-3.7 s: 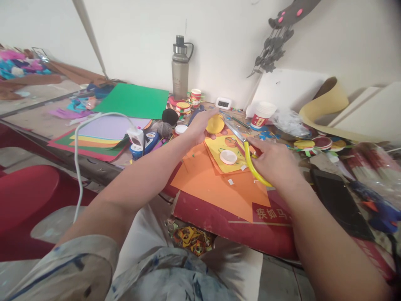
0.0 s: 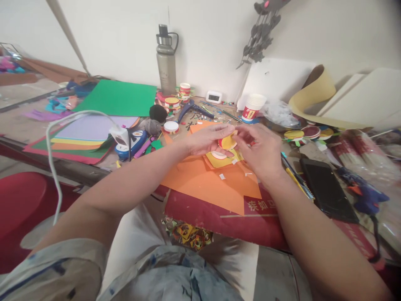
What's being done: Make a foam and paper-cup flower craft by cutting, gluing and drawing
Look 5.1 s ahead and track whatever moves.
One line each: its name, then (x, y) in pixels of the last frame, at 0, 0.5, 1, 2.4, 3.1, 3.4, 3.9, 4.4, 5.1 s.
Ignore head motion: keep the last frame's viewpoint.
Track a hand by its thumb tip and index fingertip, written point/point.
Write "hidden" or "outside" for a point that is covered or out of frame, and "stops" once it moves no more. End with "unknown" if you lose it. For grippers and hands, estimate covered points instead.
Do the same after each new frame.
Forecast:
yellow foam circle: (229, 141) (230, 132) (230, 132) (224, 138) (232, 136) (220, 165) (220, 173) stops
yellow foam circle: hidden (225, 133) (229, 130) (227, 132) (215, 131) (214, 135) (213, 137) (213, 134) (222, 134)
white paper cup base: (219, 154) (219, 154) (219, 154) (219, 154) (219, 154) (219, 154) (220, 151) (231, 136) (234, 132)
left hand: (236, 126)/(243, 134) (233, 118)/(239, 124) (234, 127)/(238, 127) (234, 118)/(238, 131) (224, 131)/(221, 125) (214, 129)/(218, 127) (212, 132)/(217, 127) (212, 128)/(216, 123) (227, 126)/(228, 124)
right hand: (236, 136)/(230, 129) (238, 137)/(236, 123) (233, 137)/(232, 126) (233, 139)/(237, 141) (234, 138)/(239, 140) (222, 159)/(222, 160) (219, 155)/(220, 144) (229, 140)/(229, 135) (229, 134)/(233, 127)

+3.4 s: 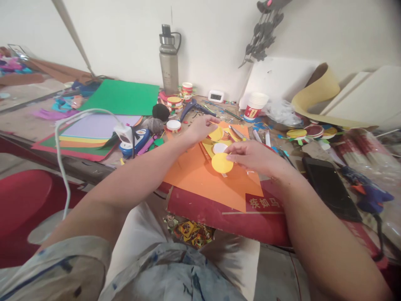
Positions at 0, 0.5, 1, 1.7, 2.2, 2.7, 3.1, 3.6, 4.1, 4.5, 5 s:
yellow foam circle: (222, 163) (222, 171) stops
yellow foam circle: (216, 133) (215, 136) (215, 132) (224, 132) hidden hidden hidden hidden (227, 132) (217, 140) (211, 140)
white paper cup base: (220, 149) (222, 150) (233, 134) (236, 130) (236, 130) (238, 129) (239, 129) (236, 129) (240, 126) (240, 126) (235, 129)
left hand: (216, 128)/(219, 125) (214, 131)/(218, 126) (214, 126)/(218, 122) (228, 124)/(230, 122) (235, 120)/(236, 119) (237, 123)/(244, 121) (238, 124)/(246, 121) (234, 121)/(242, 118) (230, 121)/(234, 129) (222, 126)/(223, 133) (238, 126)/(235, 125)
right hand: (224, 157)/(224, 158) (220, 154)/(222, 142) (231, 138)/(230, 133) (231, 132)/(235, 125) (230, 136)/(240, 123) (230, 134)/(243, 122) (230, 134)/(244, 120) (229, 137)/(238, 121) (241, 124)/(240, 129) (248, 115)/(239, 129) (240, 123)/(236, 134)

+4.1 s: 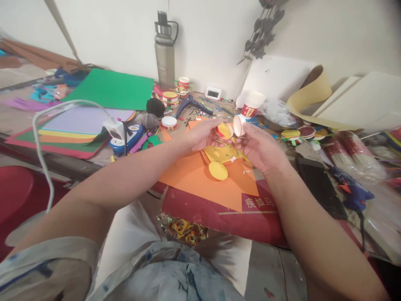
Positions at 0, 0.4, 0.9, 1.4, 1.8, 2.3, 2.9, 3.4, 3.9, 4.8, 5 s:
yellow and red handled scissors: hidden hidden hidden (240, 142) (241, 142) (256, 122) (242, 124) stops
yellow foam circle: (225, 130) (214, 139) (207, 137) stops
white paper cup base: (239, 125) (238, 125) (233, 128) (228, 115) (226, 115) (214, 103) (218, 106) (218, 108) (216, 107) (213, 105) (213, 104)
left hand: (228, 119)/(232, 128) (219, 125)/(220, 132) (236, 126)/(233, 123) (223, 118)/(225, 115) (219, 120)/(224, 112) (220, 106)/(212, 101) (224, 109)/(211, 106) (225, 110)/(211, 108) (223, 110)/(211, 105) (218, 109)/(211, 106) (219, 108)/(215, 102)
right hand: (240, 123)/(237, 128) (247, 114)/(236, 128) (239, 122)/(233, 133) (242, 143)/(244, 141) (244, 147)/(247, 138) (246, 132)/(245, 124) (239, 141)/(243, 120) (241, 141)/(241, 126) (241, 140)/(241, 128) stops

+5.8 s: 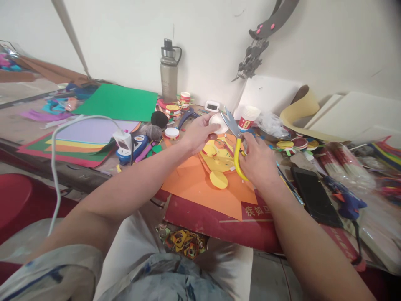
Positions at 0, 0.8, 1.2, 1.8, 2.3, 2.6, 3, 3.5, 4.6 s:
yellow and red handled scissors: (239, 140) (240, 140) (247, 136) (240, 139) (241, 139) (241, 139) (241, 139) (238, 140) (249, 137)
left hand: (227, 129)/(224, 121) (217, 126)/(216, 118) (218, 126)/(219, 123) (223, 130)/(224, 121) (224, 133)/(224, 122) (227, 134)/(226, 122) (227, 133)/(225, 121) (222, 125)/(217, 123) (226, 127)/(226, 123)
right hand: (242, 151)/(239, 140) (237, 146)/(236, 141) (236, 142)/(240, 134) (240, 150)/(240, 134) (241, 150)/(241, 135) (241, 149)/(242, 134) (242, 149)/(243, 134) (243, 149)/(241, 136) (237, 140)/(240, 136)

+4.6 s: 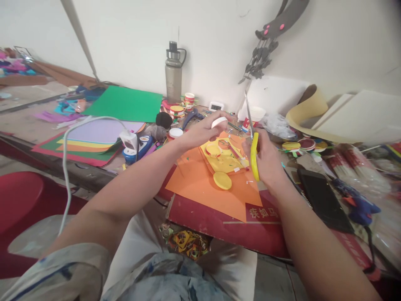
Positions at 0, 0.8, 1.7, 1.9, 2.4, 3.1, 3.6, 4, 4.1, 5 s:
yellow and red handled scissors: (254, 137) (244, 145) (241, 147) (241, 147) (238, 148) (239, 147) (239, 148) (239, 148) (239, 148) (247, 144)
white paper cup base: (219, 123) (220, 117) (215, 116) (215, 115) (213, 115) (212, 114) stops
left hand: (231, 127)/(230, 123) (224, 108)/(229, 107) (221, 110)/(226, 109) (221, 110)/(226, 109) (216, 107)/(221, 107) (208, 108)/(219, 105) (210, 110)/(220, 107) (210, 108)/(220, 106) (210, 108)/(220, 106) (204, 95)/(218, 102)
right hand: (242, 141)/(244, 136) (236, 148)/(231, 152) (231, 150)/(230, 157) (231, 151)/(230, 158) (226, 153)/(228, 156) (231, 151)/(229, 160) (231, 150)/(227, 158) (231, 150)/(228, 158) (231, 150)/(228, 159) (237, 148)/(243, 152)

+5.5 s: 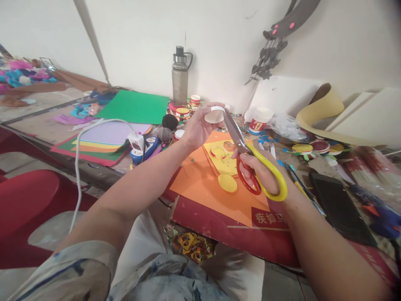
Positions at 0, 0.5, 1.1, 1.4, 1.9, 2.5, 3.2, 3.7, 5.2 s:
white paper cup base: (215, 115) (216, 116) (216, 116) (215, 114) (213, 118) (218, 122) stops
left hand: (211, 102)/(221, 103) (213, 106)/(223, 106) (214, 106)/(223, 109) (213, 100)/(222, 104) (212, 97)/(221, 108) (220, 100)/(222, 116) (218, 101)/(224, 116) (218, 99)/(223, 117) (221, 112)/(222, 118)
right hand: (234, 153)/(233, 158) (236, 153)/(231, 159) (238, 153)/(233, 160) (233, 155)/(229, 160) (248, 155)/(244, 144) (245, 155)/(241, 147) (249, 155)/(247, 146) (249, 155)/(248, 148) (248, 155)/(251, 149)

